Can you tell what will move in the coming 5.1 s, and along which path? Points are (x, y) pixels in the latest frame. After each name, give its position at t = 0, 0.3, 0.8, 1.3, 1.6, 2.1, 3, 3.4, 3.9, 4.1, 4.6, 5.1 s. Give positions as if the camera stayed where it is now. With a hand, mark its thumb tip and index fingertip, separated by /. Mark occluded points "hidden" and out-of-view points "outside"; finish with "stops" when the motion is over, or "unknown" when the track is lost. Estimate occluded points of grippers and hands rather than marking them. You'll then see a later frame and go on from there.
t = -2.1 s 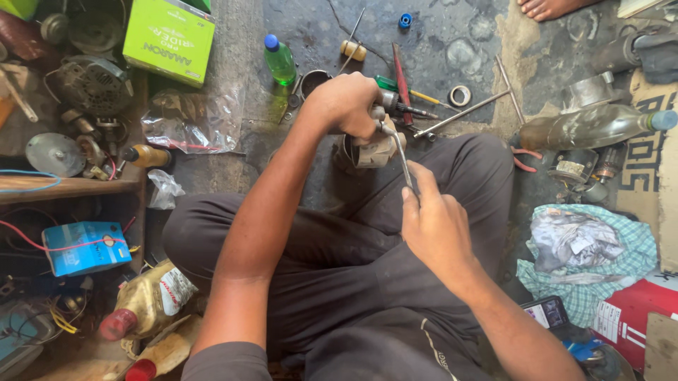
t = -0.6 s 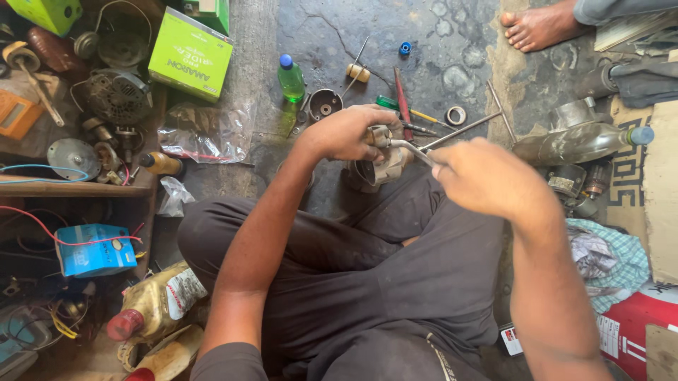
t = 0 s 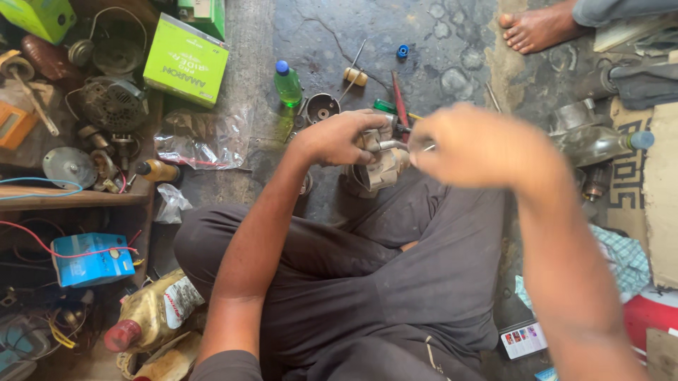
offset ring wrench: (418, 148) (404, 187) (408, 201) (430, 198) (442, 148) (419, 208) (432, 196) stops
left hand: (369, 164)/(390, 123) (366, 164)/(383, 133) (369, 159)/(380, 120) (371, 162)/(382, 123) (374, 164)/(385, 116) (379, 163)/(384, 120) (375, 159)/(387, 105) (378, 160)/(389, 103) stops
right hand: (415, 157)/(414, 147) (397, 201)/(408, 161) (385, 149)/(385, 135) (395, 155)/(394, 144) (398, 146)/(399, 148) (392, 159)/(392, 141) (391, 140)/(393, 143) (393, 142)/(395, 139) (392, 149)/(392, 144) (396, 140)/(392, 144) (391, 143)/(393, 145) (390, 145)/(391, 143)

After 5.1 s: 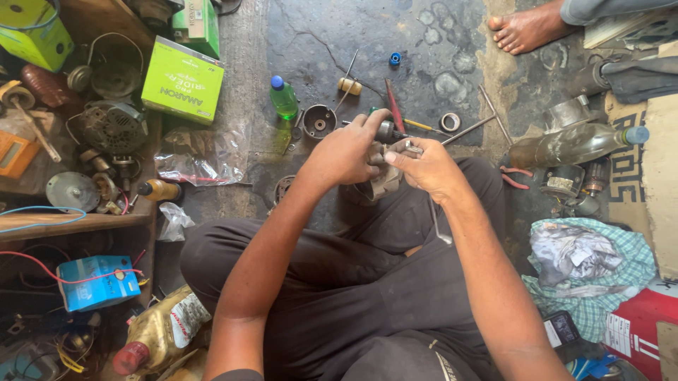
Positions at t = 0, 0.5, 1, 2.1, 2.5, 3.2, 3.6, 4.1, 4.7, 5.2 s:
offset ring wrench: (431, 202) (430, 197) (430, 201) (424, 200) (423, 197) (423, 198) (424, 198) (420, 191) (425, 183) (415, 185)
left hand: (376, 172)/(386, 110) (376, 173)/(384, 109) (376, 173)/(384, 109) (374, 173)/(385, 109) (375, 172)/(384, 109) (375, 173)/(383, 109) (374, 173)/(382, 110) (383, 172)/(382, 125) (381, 171)/(386, 116) (376, 171)/(387, 106)
right hand: (389, 156)/(390, 154) (388, 162)/(387, 154) (390, 163)/(388, 156) (391, 155)/(391, 154) (391, 155)/(391, 151) (390, 161)/(390, 152) (390, 161)/(390, 156) (403, 148)/(403, 146) (403, 150)/(401, 147) (383, 154)/(381, 153)

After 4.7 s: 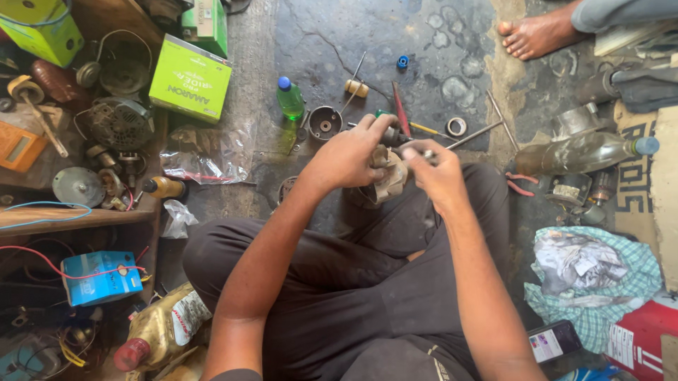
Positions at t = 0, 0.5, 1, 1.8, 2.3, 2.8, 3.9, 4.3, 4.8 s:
offset ring wrench: (430, 188) (420, 190) (419, 188) (436, 293) (485, 217) (464, 168) (454, 159) (451, 164) (456, 148)
silver starter motor housing: (387, 173) (381, 173) (382, 172) (398, 172) (390, 162) (383, 158) (382, 162) (384, 166) (384, 172)
left hand: (385, 176)/(392, 121) (380, 176)/(392, 111) (380, 172)/(391, 109) (396, 158)/(412, 149) (383, 115)/(370, 94) (397, 133)/(367, 102) (394, 131)/(378, 111) (389, 128)/(375, 114) (376, 134)/(360, 126)
right hand: (408, 155)/(406, 152) (388, 158)/(386, 158) (386, 157)/(387, 159) (429, 272)/(417, 263) (459, 218)/(455, 206) (432, 183)/(429, 171) (523, 122)/(505, 142) (503, 116)/(501, 147) (483, 96)/(499, 124)

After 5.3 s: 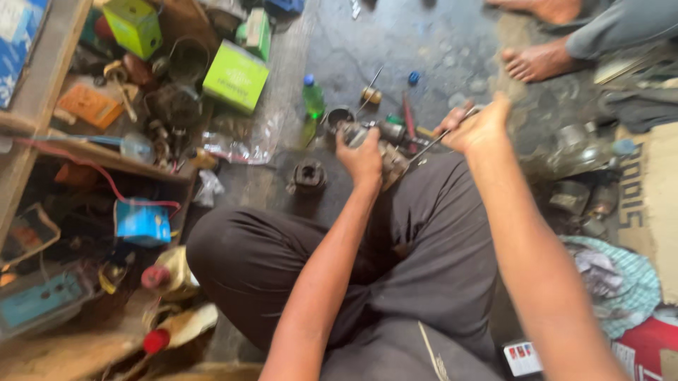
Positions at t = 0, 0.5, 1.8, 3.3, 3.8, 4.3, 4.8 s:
offset ring wrench: (442, 137) (433, 128) (428, 121) (446, 136) (420, 144) (410, 153) (409, 155)
silver starter motor housing: (381, 159) (371, 142) (374, 142) (378, 138) stops
left hand: (371, 126)/(355, 121) (365, 109)/(359, 104) (359, 105)/(359, 110) (370, 97)/(366, 100) stops
right hand: (494, 83)/(468, 99) (480, 101)/(475, 104) (481, 76)/(478, 87) (511, 100)/(492, 110) (456, 120)/(447, 123) (430, 138)/(428, 142) (422, 140)/(421, 146)

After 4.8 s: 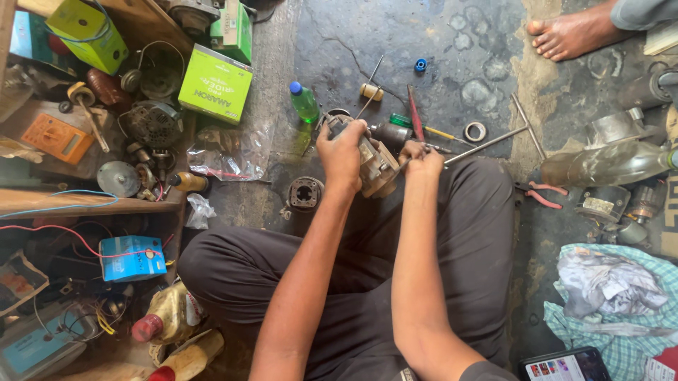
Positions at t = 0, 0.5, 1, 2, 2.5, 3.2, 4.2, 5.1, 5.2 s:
offset ring wrench: (415, 157) (413, 158) (432, 188) (395, 211) (387, 208) (386, 218) (437, 127) (430, 118) (430, 118)
silver starter motor housing: (372, 161) (369, 159) (359, 163) (370, 177) (373, 178) (376, 183) (365, 187) (329, 213) (329, 216)
left hand: (360, 120)/(354, 119) (358, 121)/(355, 120) (371, 114)/(374, 120) (397, 162)/(392, 122) (412, 161)/(399, 148) (404, 163)/(397, 151) (396, 175)/(391, 149) (323, 247)/(323, 228) (319, 252)/(318, 236)
right hand: (431, 137)/(429, 146) (440, 131)/(439, 142) (424, 176)/(418, 190) (386, 214)/(393, 221) (386, 216)/(387, 224) (378, 224)/(393, 234) (443, 138)/(447, 129) (436, 151)/(437, 145) (436, 150)/(438, 144)

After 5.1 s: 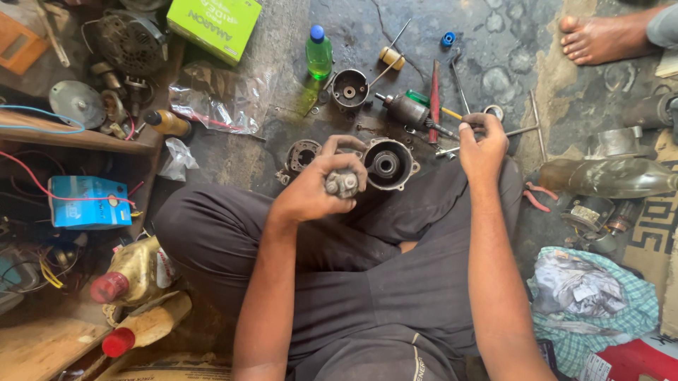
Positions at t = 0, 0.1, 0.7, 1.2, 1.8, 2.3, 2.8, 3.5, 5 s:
silver starter motor housing: (366, 173) (364, 176) (362, 173) (367, 179) (362, 168) (350, 164) (374, 166) (400, 139) (400, 139)
long silver combination spanner: hidden hidden hidden hidden hidden hidden hidden (482, 75) (461, 176)
left hand: (351, 209)/(357, 189) (346, 214)/(351, 197) (344, 217)/(345, 204) (351, 212)/(360, 205) (372, 200)/(349, 166) (355, 192)/(352, 147) (378, 183)/(374, 139) (434, 117)/(397, 85) (393, 181)/(410, 106)
right hand: (466, 125)/(469, 119) (465, 125)/(469, 119) (442, 146)/(432, 144) (403, 185)/(415, 159) (379, 172)/(390, 147) (220, 19)/outside unknown

